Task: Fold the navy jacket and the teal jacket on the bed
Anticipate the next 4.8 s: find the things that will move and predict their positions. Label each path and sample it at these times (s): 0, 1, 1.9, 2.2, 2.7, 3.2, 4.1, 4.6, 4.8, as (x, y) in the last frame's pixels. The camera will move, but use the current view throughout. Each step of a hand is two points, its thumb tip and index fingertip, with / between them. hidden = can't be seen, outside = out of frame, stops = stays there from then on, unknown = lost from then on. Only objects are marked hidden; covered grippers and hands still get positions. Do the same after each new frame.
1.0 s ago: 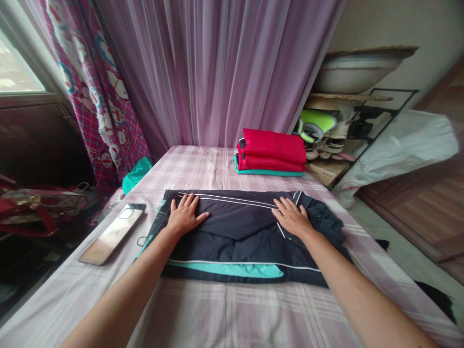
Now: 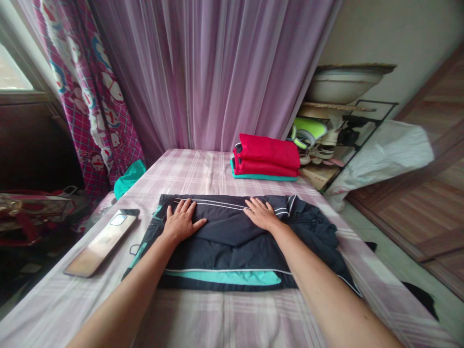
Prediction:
navy jacket with teal panels and white piping: (239, 242) (244, 244) (247, 244) (246, 247) (248, 246) (248, 243) (248, 239) (240, 234) (249, 237)
left hand: (206, 217)/(197, 201) (212, 210)/(203, 202) (198, 205)/(192, 196) (198, 205)/(191, 196) (194, 200)/(192, 188) (179, 199)/(176, 191) (167, 214)/(155, 221) unknown

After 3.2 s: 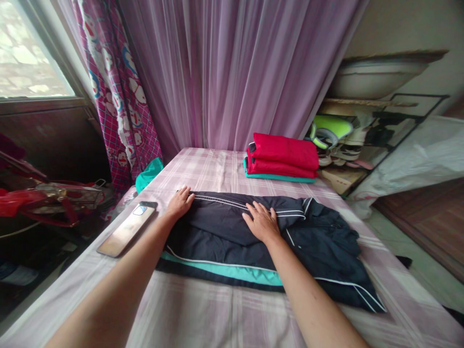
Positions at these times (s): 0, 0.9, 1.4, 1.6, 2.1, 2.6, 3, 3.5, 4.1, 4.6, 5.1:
navy jacket with teal panels and white piping: (257, 244) (257, 239) (249, 234) (258, 237) (277, 240) (279, 240) (279, 240) (265, 236) (228, 227) (229, 227) (223, 231)
left hand: (191, 195)/(190, 188) (181, 208)/(170, 215) unknown
right hand: (245, 213)/(246, 205) (310, 213)/(302, 206) (337, 220)/(331, 213) (335, 220)/(328, 213) (335, 220)/(326, 213) (337, 221)/(329, 212) (290, 219)/(282, 210) (224, 264)/(225, 234) (208, 279)/(209, 244) (199, 301)/(197, 256) (224, 278)/(213, 245)

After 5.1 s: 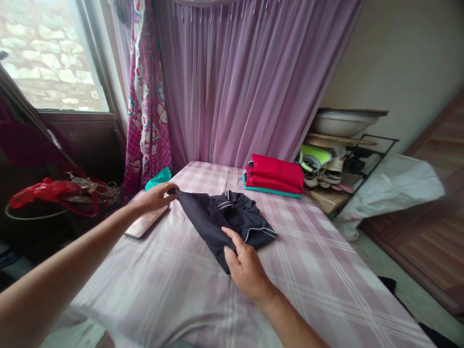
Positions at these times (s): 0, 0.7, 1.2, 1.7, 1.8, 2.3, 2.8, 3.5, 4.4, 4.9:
navy jacket with teal panels and white piping: (227, 220) (227, 233) (241, 227) (239, 225) (242, 224) (236, 233) (235, 229) (238, 224) (239, 229) (244, 222)
left hand: (178, 196)/(181, 192) (222, 194)/(211, 198) (226, 207)/(221, 193) (238, 219)/(233, 207) (239, 220)/(234, 208) (245, 210)/(241, 207) (228, 211)/(227, 202) (218, 210)/(218, 202) (209, 220)/(205, 210) (216, 208)/(215, 201)

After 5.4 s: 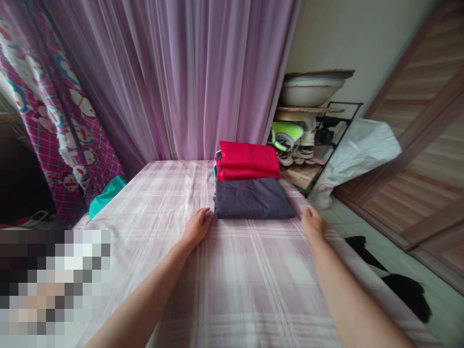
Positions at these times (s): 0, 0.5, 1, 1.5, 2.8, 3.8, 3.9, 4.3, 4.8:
navy jacket with teal panels and white piping: (252, 198) (252, 198) (252, 198) (252, 198) (252, 198) (204, 226) (198, 229) (205, 233) (187, 249)
left hand: (209, 216)/(211, 208) (202, 249)/(208, 246) (181, 258)/(191, 251) (150, 288)/(163, 278) (154, 270)/(160, 270) unknown
right hand: (302, 207)/(297, 205) (298, 220)/(296, 216) (284, 241)/(279, 239) (284, 257)/(276, 255) (301, 208)/(299, 207) (310, 210)/(308, 210) (307, 209)/(305, 209) (303, 207)/(303, 209) (299, 207)/(300, 208)

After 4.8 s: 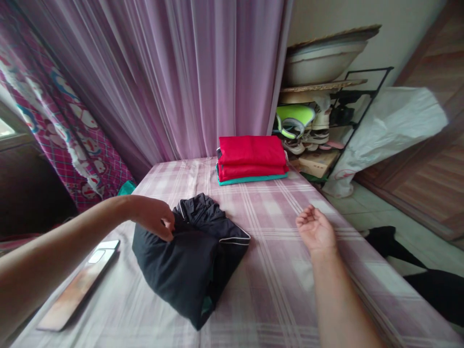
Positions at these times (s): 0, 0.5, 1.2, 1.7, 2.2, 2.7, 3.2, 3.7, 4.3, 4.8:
navy jacket with teal panels and white piping: (190, 256) (176, 280) (161, 194) (173, 182) (174, 174) (175, 167) (170, 181) stops
red jacket with black lining and white collar: (252, 151) (252, 151) (252, 151) (252, 151) (252, 151) (252, 151) (252, 151) (252, 151) (240, 172) (227, 230)
left hand: (178, 219)/(183, 213) (200, 219)/(211, 209) (152, 103)/(143, 105) (165, 191)/(159, 188) unknown
right hand: (310, 206)/(311, 207) (307, 205)/(309, 207) (304, 207)/(304, 207) (300, 209)/(302, 207) (299, 210)/(300, 207) (298, 209)/(298, 207) stops

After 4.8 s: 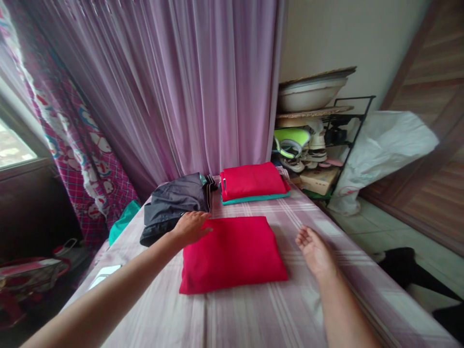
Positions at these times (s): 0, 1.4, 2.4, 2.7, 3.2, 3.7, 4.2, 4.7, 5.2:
red jacket with black lining and white collar: (232, 253) (241, 316) (158, 168) (173, 204) (175, 203) (174, 205) stops
folded red garment: (253, 180) (253, 180) (253, 180) (253, 180) (253, 180) (253, 180) (254, 179) (250, 198) (239, 244)
left hand: (210, 230)/(211, 221) (223, 231)/(215, 230) (120, 86)/(113, 91) (169, 180)/(165, 184) (189, 226)/(192, 229) unknown

